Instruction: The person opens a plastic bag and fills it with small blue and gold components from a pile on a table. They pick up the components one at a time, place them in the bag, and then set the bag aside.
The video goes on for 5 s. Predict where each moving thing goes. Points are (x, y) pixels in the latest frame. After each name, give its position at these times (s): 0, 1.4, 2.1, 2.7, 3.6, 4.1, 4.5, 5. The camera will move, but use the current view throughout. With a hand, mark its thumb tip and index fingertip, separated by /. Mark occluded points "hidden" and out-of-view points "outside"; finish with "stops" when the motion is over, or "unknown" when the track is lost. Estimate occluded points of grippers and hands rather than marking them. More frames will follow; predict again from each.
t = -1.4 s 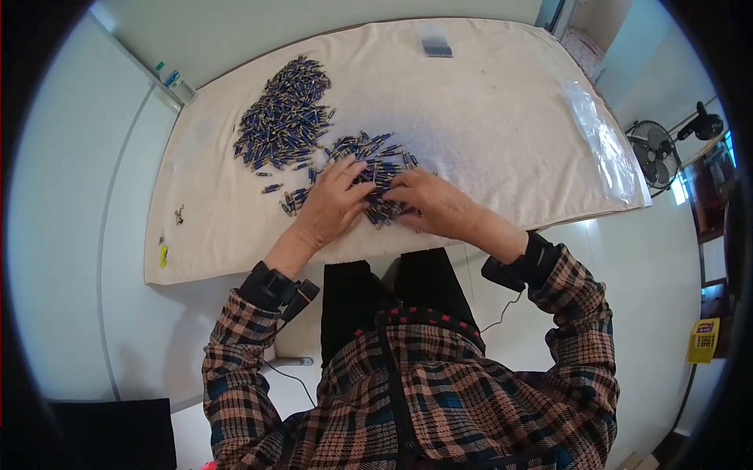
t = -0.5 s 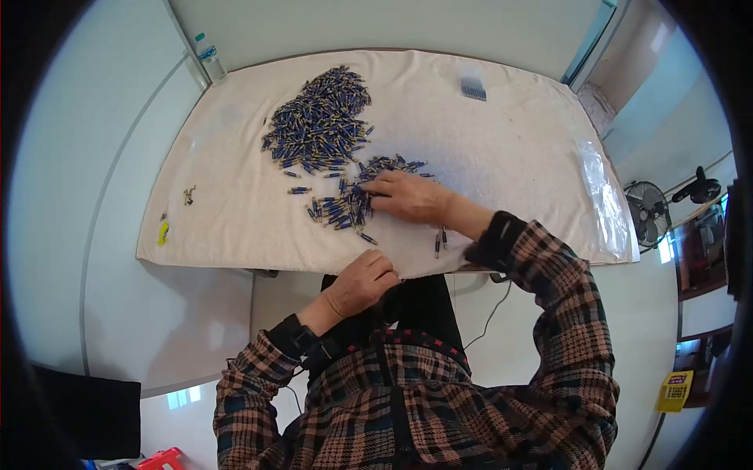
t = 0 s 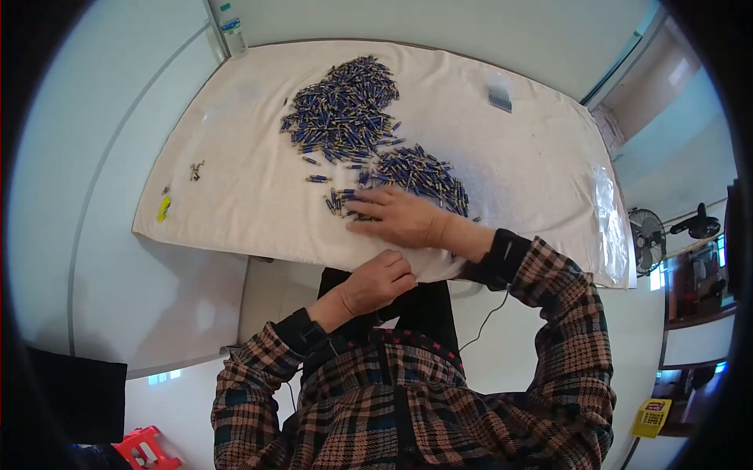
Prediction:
smaller pile of blue and gold components: (406, 182) (404, 176) (411, 178) (401, 174) (413, 177) (425, 174) (401, 171) (419, 174)
cream table cloth: (402, 156) (412, 159) (421, 160) (412, 158) (381, 164) (410, 157) (479, 162) (479, 165)
left hand: (406, 287)/(410, 281) (407, 288)/(412, 282) (477, 284)/(479, 268) (479, 295)/(488, 286) (330, 271)/(327, 256) (300, 273)/(304, 268) (298, 276)/(301, 271) (298, 270)/(303, 262)
right hand: (377, 232)/(359, 223) (445, 189)/(442, 182) (478, 220)/(479, 212) (438, 196)/(437, 187) (337, 217)/(324, 204) (375, 197)/(376, 194) (426, 185)/(427, 179) (615, 234)/(627, 233)

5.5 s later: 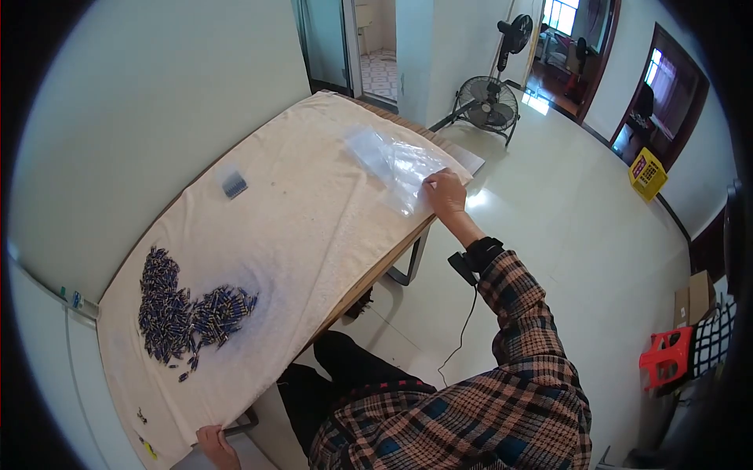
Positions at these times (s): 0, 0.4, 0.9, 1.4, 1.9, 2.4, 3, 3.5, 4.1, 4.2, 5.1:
clear plastic zip bag: (402, 170) (374, 177) (209, 372) (204, 397) (203, 408) (209, 413) (215, 395) (218, 401) (227, 394) (217, 395) (216, 382)
cream table cloth: (247, 262) (242, 266) (204, 310) stops
left hand: (219, 431)/(217, 425) (219, 437)/(212, 432) (216, 399)/(216, 380) (201, 409)/(193, 399) (202, 416)/(186, 403) (195, 414)/(188, 407) (217, 406)/(192, 393) (212, 406)/(202, 408) (225, 405)/(217, 412) (224, 407)/(213, 412) (199, 393)/(208, 398)
right hand: (424, 185)/(427, 184) (399, 185)/(395, 187) (221, 360)/(227, 363) (211, 394)/(227, 387) (213, 411)/(221, 399) (213, 419)/(206, 408) (211, 374)/(206, 374) (220, 395)/(212, 387) (248, 405)/(236, 397) (241, 403)/(224, 394) (230, 375)/(224, 368)

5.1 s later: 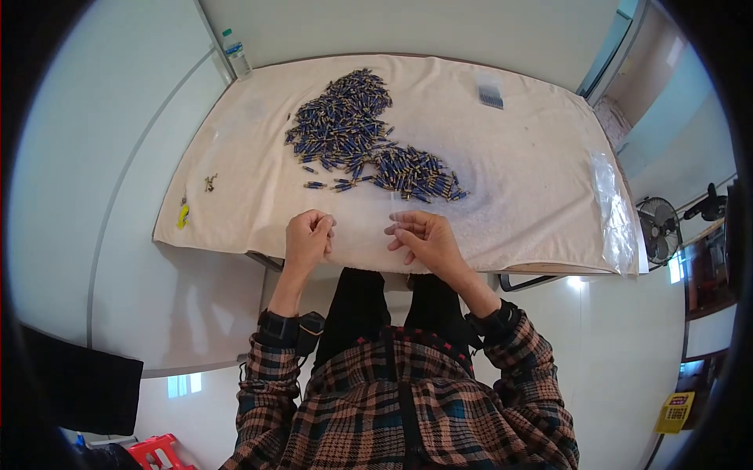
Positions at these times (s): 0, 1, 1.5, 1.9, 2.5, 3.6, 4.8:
clear plastic zip bag: (365, 223) (369, 223) (378, 222) stops
small bunch of blue and gold components: hidden hidden hidden hidden hidden (414, 158) (420, 177)
smaller pile of blue and gold components: (414, 173) (414, 173) (414, 173) (407, 172) (403, 172) (427, 183) (427, 183)
left hand: (329, 217)/(333, 228) (368, 249)/(359, 199) (367, 250)/(361, 205) (368, 236)/(361, 199) (391, 178)/(375, 170) (412, 160)/(411, 155) (408, 187)/(409, 173)
right hand: (397, 232)/(389, 221) (403, 224)/(398, 223) (411, 223)/(407, 215) (432, 190)/(442, 162) (403, 179)/(408, 147) (417, 164)/(413, 154) (430, 183)/(429, 175)

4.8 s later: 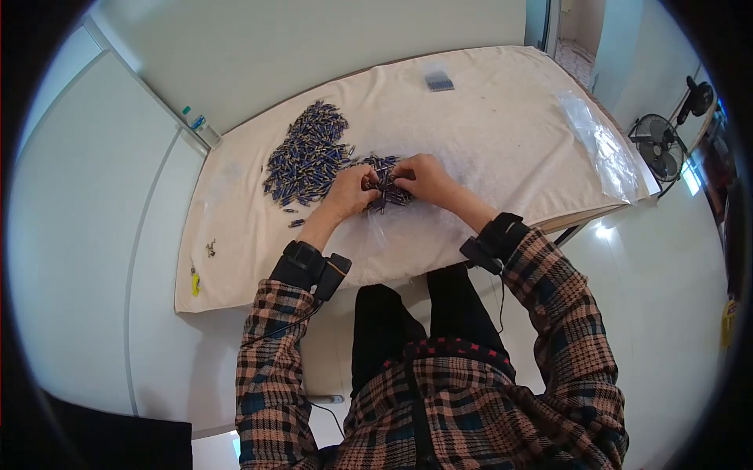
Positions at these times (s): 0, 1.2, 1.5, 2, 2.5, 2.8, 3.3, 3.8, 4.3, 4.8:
small bunch of blue and gold components: (386, 183) (379, 175) (399, 177) (395, 172) (384, 175) (381, 176) (378, 176) (401, 177) (400, 181) (374, 184)
left hand: (379, 196)/(375, 183) (372, 175)/(376, 169) (371, 181)/(376, 178) (367, 179)/(366, 177) (379, 175)/(380, 180) (377, 179)/(376, 182) (372, 178)/(372, 180) (351, 189)/(348, 198) (365, 187)/(351, 196) (371, 179)/(373, 180)
right hand: (397, 185)/(394, 178) (388, 179)/(382, 178) (400, 179)/(396, 175) (396, 172)/(394, 167) (390, 170)/(385, 165) (387, 172)/(382, 165) (383, 173)/(378, 167) (404, 174)/(404, 176) (403, 179)/(404, 183) (377, 189)/(378, 187)

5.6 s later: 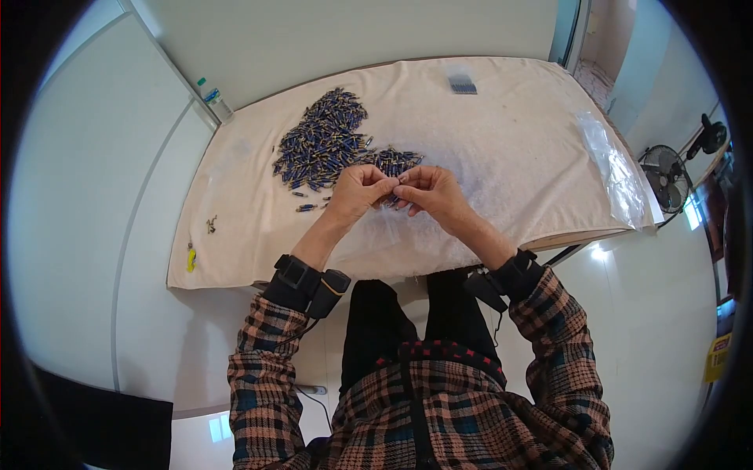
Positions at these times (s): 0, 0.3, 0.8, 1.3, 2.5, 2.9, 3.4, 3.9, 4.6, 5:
small bunch of blue and gold components: (397, 183) (395, 193) (393, 197) (397, 206) (402, 214) (386, 224) (383, 226) stops
left hand: (394, 182)/(391, 186) (395, 198)/(391, 197) (389, 202)/(385, 203) (391, 213)/(386, 213) (346, 237)/(347, 225) (346, 238)/(347, 225) (346, 239)/(347, 226) (345, 239)/(347, 227) (353, 242)/(352, 229) (357, 243)/(351, 233)
right hand: (398, 189)/(395, 185) (400, 192)/(398, 189) (397, 195)/(393, 188) (405, 202)/(401, 195) (403, 206)/(402, 206) (389, 218)/(391, 218) (393, 226)/(390, 207) (383, 226)/(381, 204) (388, 200)/(394, 190) (364, 186)/(386, 181)

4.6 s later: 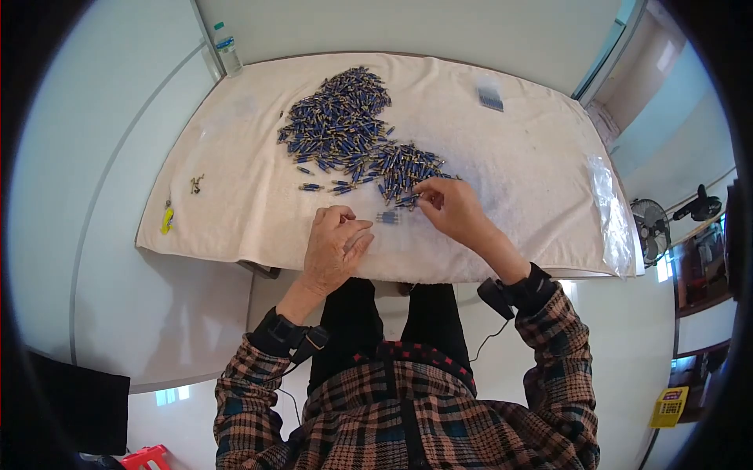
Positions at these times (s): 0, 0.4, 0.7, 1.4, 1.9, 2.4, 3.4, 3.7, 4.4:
small bunch of blue and gold components: hidden hidden (408, 181) (429, 183) (422, 189) (406, 185) (398, 185) (409, 188) (414, 199)
left hand: (365, 238)/(367, 225) (369, 240)/(365, 229) (367, 239)/(362, 229) (413, 199)/(410, 193) (425, 196)/(421, 193) (403, 183)/(401, 178) (391, 184)/(393, 183) (397, 187)/(399, 185) (408, 199)/(410, 199)
right hand: (413, 202)/(418, 192) (383, 178)/(407, 179) (403, 183)/(416, 183) (431, 183)/(429, 190) (426, 187)/(421, 190) (426, 196)/(426, 198) (435, 190)/(432, 187) (430, 192)/(428, 183) (423, 201)/(423, 190)

